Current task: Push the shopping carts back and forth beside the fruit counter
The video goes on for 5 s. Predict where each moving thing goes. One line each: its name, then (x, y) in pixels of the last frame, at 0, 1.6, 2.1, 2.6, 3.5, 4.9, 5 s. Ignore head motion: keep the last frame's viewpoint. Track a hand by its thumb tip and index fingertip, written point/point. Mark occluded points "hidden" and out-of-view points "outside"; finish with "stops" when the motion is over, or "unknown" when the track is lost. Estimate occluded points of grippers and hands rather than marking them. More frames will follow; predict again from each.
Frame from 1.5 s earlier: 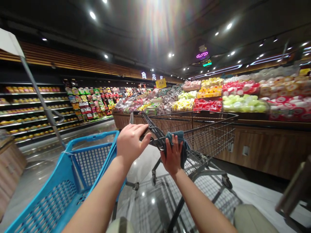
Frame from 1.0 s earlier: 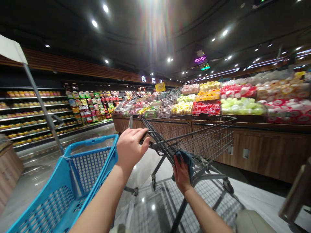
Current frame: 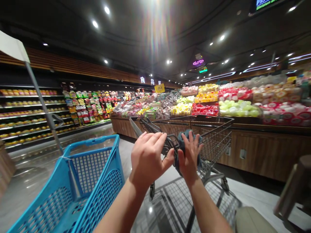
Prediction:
dark metal wire shopping cart: (199, 152) (188, 150) (188, 148) (185, 155) (179, 169) (172, 159) (170, 160)
dark teal cleaning cloth: (189, 148) (186, 165) (173, 144) (175, 150) (178, 142) (218, 134) (219, 135)
left hand: (172, 149)/(168, 136) (156, 141)/(156, 132) (158, 143)/(157, 131) (149, 144)/(147, 123) (161, 167)/(152, 126) (159, 138)/(157, 129) (160, 138)/(156, 129)
right hand: (177, 151)/(182, 136) (183, 167)/(188, 160) (163, 152)/(166, 137) (168, 157)/(172, 146) (181, 137)/(177, 135) (215, 116)/(207, 122) (215, 114)/(207, 123)

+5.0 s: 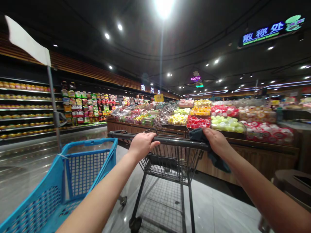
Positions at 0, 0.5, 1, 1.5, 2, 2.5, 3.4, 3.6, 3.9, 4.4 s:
dark metal wire shopping cart: (168, 162) (162, 158) (160, 157) (161, 155) (160, 156) (160, 156) (164, 154) stops
dark teal cleaning cloth: (207, 144) (210, 137) (192, 137) (201, 134) (187, 135) (198, 135) (197, 134) (204, 133) (192, 136) (205, 134)
left hand: (160, 143)/(157, 135) (158, 146)/(157, 130) (154, 139)/(151, 136) (155, 140)/(153, 134) (147, 139)/(140, 124) (144, 139)/(139, 125) (153, 136)/(147, 128) (154, 137)/(149, 127) (156, 137)/(150, 127) (156, 137)/(152, 128)
right hand: (204, 127)/(198, 133) (196, 135)/(200, 130) (173, 138)/(172, 129) (186, 130)/(187, 128) (177, 134)/(179, 130) (189, 132)/(191, 130) (189, 132)/(190, 129) (198, 130)/(197, 127) (173, 133)/(173, 129) (200, 131)/(199, 127)

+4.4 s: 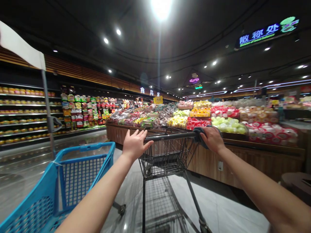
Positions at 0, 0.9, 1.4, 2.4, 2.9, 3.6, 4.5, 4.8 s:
dark metal wire shopping cart: (164, 159) (164, 159) (164, 159) (165, 160) (168, 159) (167, 164) (171, 163) (171, 163)
dark teal cleaning cloth: (205, 136) (189, 137) (211, 135) (196, 138) (204, 136) (180, 141) (183, 140) (186, 139)
left hand: (153, 141)/(149, 131) (152, 141)/(147, 131) (157, 143)/(150, 132) (162, 144)/(153, 134) (162, 147)/(157, 131) (161, 146)/(153, 131) (171, 146)/(163, 132) (167, 146)/(159, 135)
right hand: (199, 133)/(198, 129) (173, 138)/(172, 132) (200, 131)/(199, 129) (184, 137)/(182, 131) (197, 133)/(194, 130) (162, 145)/(161, 136) (168, 143)/(165, 135) (176, 140)/(174, 133)

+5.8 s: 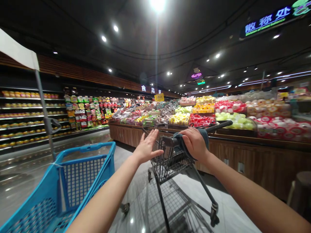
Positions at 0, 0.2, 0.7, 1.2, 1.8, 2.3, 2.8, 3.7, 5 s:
dark metal wire shopping cart: (173, 162) (175, 159) (182, 159) (178, 167) (180, 173) (177, 173) (171, 171) (171, 173) (168, 176)
dark teal cleaning cloth: (194, 140) (201, 141) (243, 143) (264, 130) (291, 144) (266, 143) (257, 138) (202, 151) (225, 151)
left hand: (164, 152)/(159, 131) (168, 152)/(167, 135) (183, 157)/(179, 141) (192, 168)/(187, 143) (197, 166)/(195, 148) (188, 156)/(184, 142) (187, 156)/(184, 144) (192, 160)/(187, 144) (173, 154)/(169, 148)
right hand: (183, 136)/(178, 137) (200, 134)/(194, 137) (240, 130)/(232, 130) (257, 120)/(252, 111) (267, 137)/(263, 132) (272, 140)/(273, 127) (232, 153)/(227, 145) (203, 153)/(202, 144) (220, 144)/(219, 143)

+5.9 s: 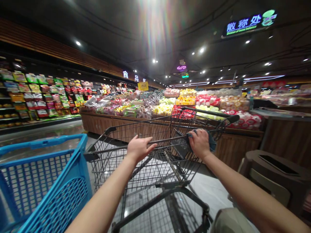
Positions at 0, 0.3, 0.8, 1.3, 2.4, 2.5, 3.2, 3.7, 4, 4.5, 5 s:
dark metal wire shopping cart: (150, 165) (149, 165) (151, 165) (151, 162) (152, 160) (151, 159) (152, 157) (152, 156) (152, 158) (152, 161) (151, 162)
dark teal cleaning cloth: (203, 140) (179, 145) (203, 138) (180, 144) (180, 138) (186, 138) (173, 139) (188, 136) (170, 138) (193, 135) (155, 143)
left hand: (157, 144)/(153, 138) (155, 145)/(151, 138) (159, 147)/(155, 136) (152, 145)/(151, 132) (148, 143)/(147, 133) (149, 143)/(148, 135) (152, 143)/(150, 134) (152, 144)/(149, 133) (150, 146)/(147, 133) (144, 149)/(143, 136) (142, 147)/(140, 136)
right hand: (189, 136)/(188, 133) (172, 145)/(170, 136) (200, 133)/(199, 130) (174, 141)/(172, 135) (181, 141)/(178, 131) (188, 138)/(187, 128) (174, 139)/(172, 130) (188, 130)/(191, 126) (166, 137)/(167, 133) (193, 130)/(191, 129) (156, 140)/(154, 135)

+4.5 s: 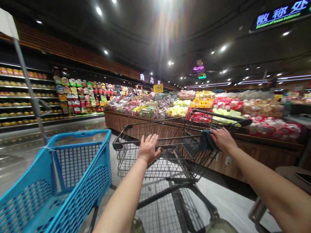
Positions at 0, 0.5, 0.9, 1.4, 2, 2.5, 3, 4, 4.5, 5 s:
dark teal cleaning cloth: (209, 140) (170, 144) (195, 143) (200, 140) (208, 140) (187, 142) (202, 142) (181, 145) (206, 141) (171, 145)
left hand: (159, 148)/(159, 136) (157, 146)/(156, 136) (155, 146)/(154, 136) (158, 146)/(156, 136) (155, 148)/(155, 137) (157, 147)/(155, 135) (155, 150)/(154, 136) (151, 153)/(153, 138) (155, 152)/(156, 137) (153, 152)/(154, 137)
right hand: (208, 134)/(206, 133) (170, 140)/(169, 136) (197, 137)/(195, 134) (197, 138)/(195, 134) (207, 138)/(206, 134) (187, 141)/(184, 135) (206, 139)/(202, 133) (186, 145)/(181, 136) (207, 140)/(205, 131) (169, 146)/(167, 136)

